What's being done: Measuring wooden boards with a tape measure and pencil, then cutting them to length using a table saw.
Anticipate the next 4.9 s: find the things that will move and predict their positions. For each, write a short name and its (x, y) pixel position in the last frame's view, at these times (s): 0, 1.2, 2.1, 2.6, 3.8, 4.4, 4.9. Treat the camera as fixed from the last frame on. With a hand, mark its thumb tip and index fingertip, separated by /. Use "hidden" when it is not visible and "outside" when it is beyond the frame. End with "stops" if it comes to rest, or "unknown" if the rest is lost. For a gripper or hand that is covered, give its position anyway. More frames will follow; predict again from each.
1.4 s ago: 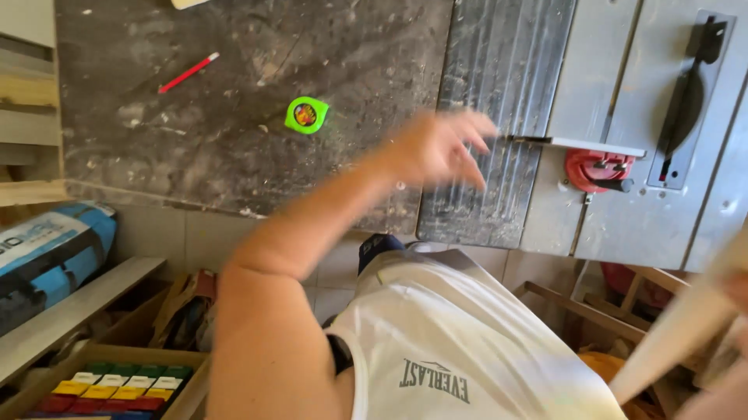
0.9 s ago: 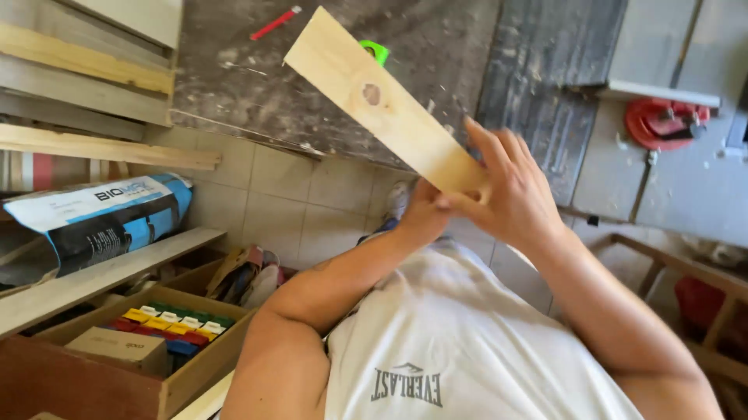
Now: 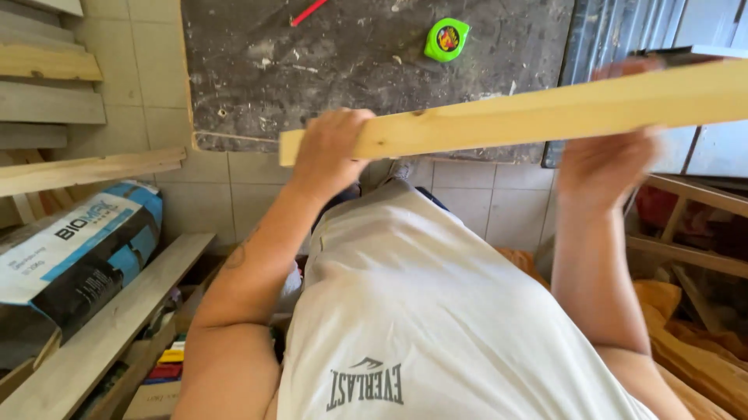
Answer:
light pine board with knots: (526, 117) (445, 132) stops
red pencil: (310, 10) hidden (334, 83) (215, 128) (201, 114) (345, 60) (551, 123)
green tape measure: (445, 40) (425, 56) (363, 122) (375, 126) (646, 149) (628, 146) (626, 147)
right hand: (576, 118)/(577, 90) (427, 74)/(417, 51) (344, 145)/(366, 111) (361, 133)/(363, 121) (618, 142)/(648, 143) (605, 137)/(619, 150) (605, 141)/(621, 152)

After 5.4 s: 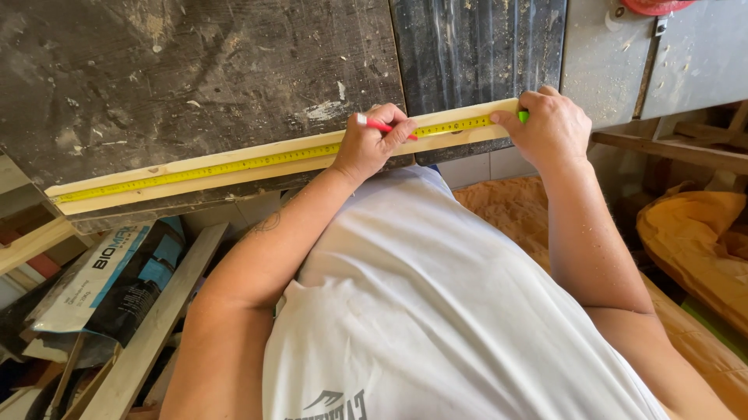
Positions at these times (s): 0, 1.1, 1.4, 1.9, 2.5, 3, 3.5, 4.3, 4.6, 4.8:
light pine board with knots: (298, 155) (298, 155) (298, 155) (298, 155) (298, 155) (286, 159) (317, 199) outside outside outside
red pencil: (386, 127) (391, 131) (390, 131) (329, 124) (291, 137) (190, 40) (183, 20) (183, 20) (183, 20) hidden
green tape measure: (524, 115) (524, 115) (523, 115) (492, 138) (380, 137) (222, 58) stops
red miter gauge: (657, 6) (657, 6) (657, 6) (657, 6) (657, 6) (657, 6) (657, 6) (657, 6) outside (647, 26)
left hand: (412, 125)/(408, 126) (411, 129)/(411, 127) (410, 128)/(410, 126) (362, 121)/(352, 114) (338, 164)/(319, 125) (218, 47)/(212, 23) (345, 179)/(345, 132) outside (720, 17)/outside (705, 60)/(708, 58)
right hand: (492, 112)/(521, 120) (491, 113)/(521, 119) (492, 112)/(520, 120) (452, 121)/(472, 135) (347, 91)/(361, 101) (437, 173)/(442, 116) (494, 226)/(512, 190) outside outside outside

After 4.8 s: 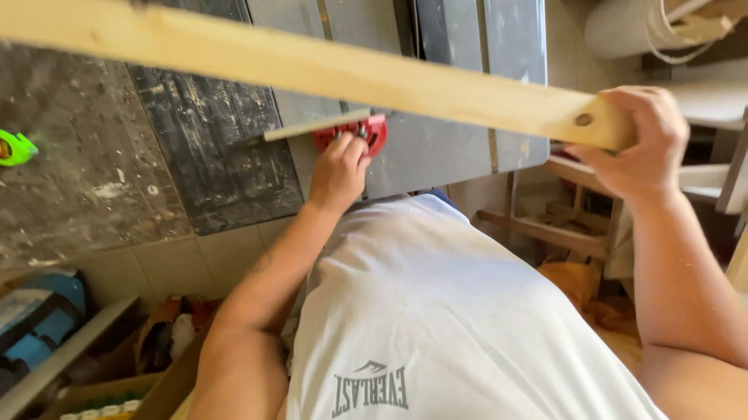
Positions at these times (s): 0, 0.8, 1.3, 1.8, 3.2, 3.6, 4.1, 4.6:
light pine board with knots: (316, 68) (308, 142) (292, 151) (284, 124) (273, 96) (272, 91) (269, 83) (259, 68)
red miter gauge: (351, 135) (377, 168) (369, 173) (367, 151) (361, 128) (361, 122) (358, 115) (357, 102)
left hand: (367, 158)/(361, 157) (380, 165)/(373, 120) (356, 161)/(368, 116) (351, 141)/(363, 92) (342, 117)/(362, 72) (341, 112)/(361, 66) (338, 105)/(359, 59) (333, 89)/(357, 43)
right hand: (570, 141)/(609, 97) (472, 127)/(477, 88) (463, 127)/(468, 90) (458, 101)/(463, 63) (453, 73)/(459, 35) (452, 67)/(458, 28) (452, 59)/(457, 20) (449, 47)/(456, 7)

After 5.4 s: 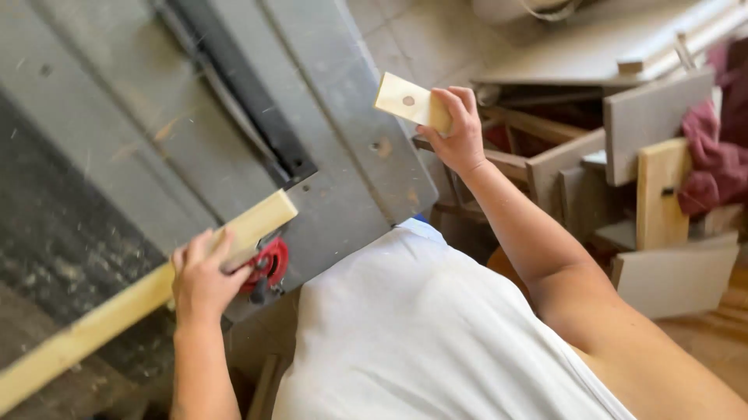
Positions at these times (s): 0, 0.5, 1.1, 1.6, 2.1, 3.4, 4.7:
light pine board with knots: (140, 300) (144, 310) (151, 278) outside outside outside hidden
red miter gauge: (264, 265) (241, 272) stops
left hand: (246, 268)/(229, 232) (219, 275)/(203, 244) (140, 312)/(122, 295) outside outside outside outside

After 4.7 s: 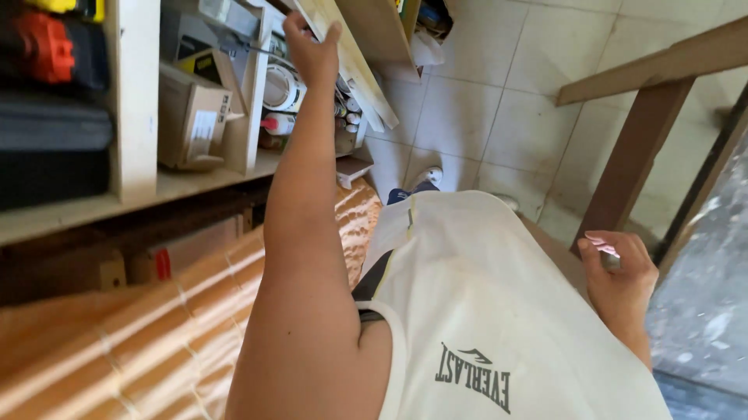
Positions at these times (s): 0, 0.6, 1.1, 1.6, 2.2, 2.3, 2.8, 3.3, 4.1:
long pale pine board: (345, 58) (371, 40) (494, 139) (523, 261) (634, 251) (626, 247) (600, 242) (586, 230) (586, 230)
left hand: (335, 28)/(303, 17) (387, 50)/(379, 42) unknown
right hand: (586, 241)/(590, 241) (522, 292)/(525, 292) (497, 375)/(557, 379) outside (687, 393)/outside (673, 379)/(732, 412) (666, 354)/(708, 376) outside outside

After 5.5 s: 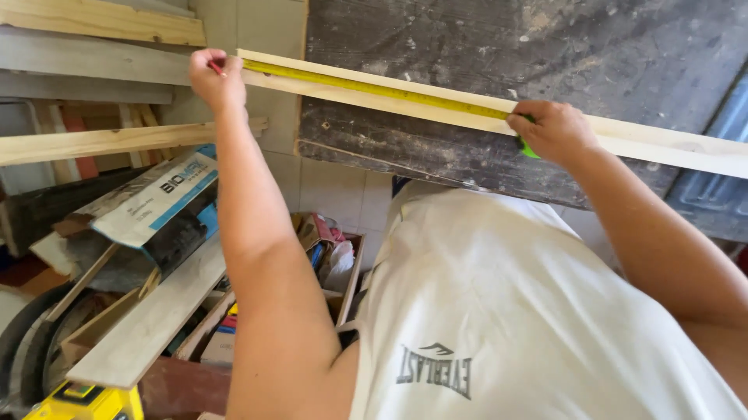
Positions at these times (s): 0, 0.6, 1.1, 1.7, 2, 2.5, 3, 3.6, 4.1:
red pencil: (217, 68) (279, 67) (335, 66) (485, 72) (667, 112) (669, 114) outside (744, 112) (714, 113)
green tape measure: (527, 140) (582, 147) (644, 162) (680, 172) stops
left hand: (234, 64)/(223, 55) (219, 50)/(218, 58) (295, 55)/(304, 40) (416, 55)/(415, 40) (602, 116)/(605, 115) (631, 120)/(625, 120) (702, 104)/(664, 71) (673, 136)/(653, 118) (635, 121)/(630, 125)
right hand: (513, 115)/(511, 124) (573, 123)/(576, 137) (632, 135)/(645, 151) (677, 141)/(687, 155) (676, 141)/(684, 159) (677, 143)/(685, 156) (679, 138)/(689, 158) stops

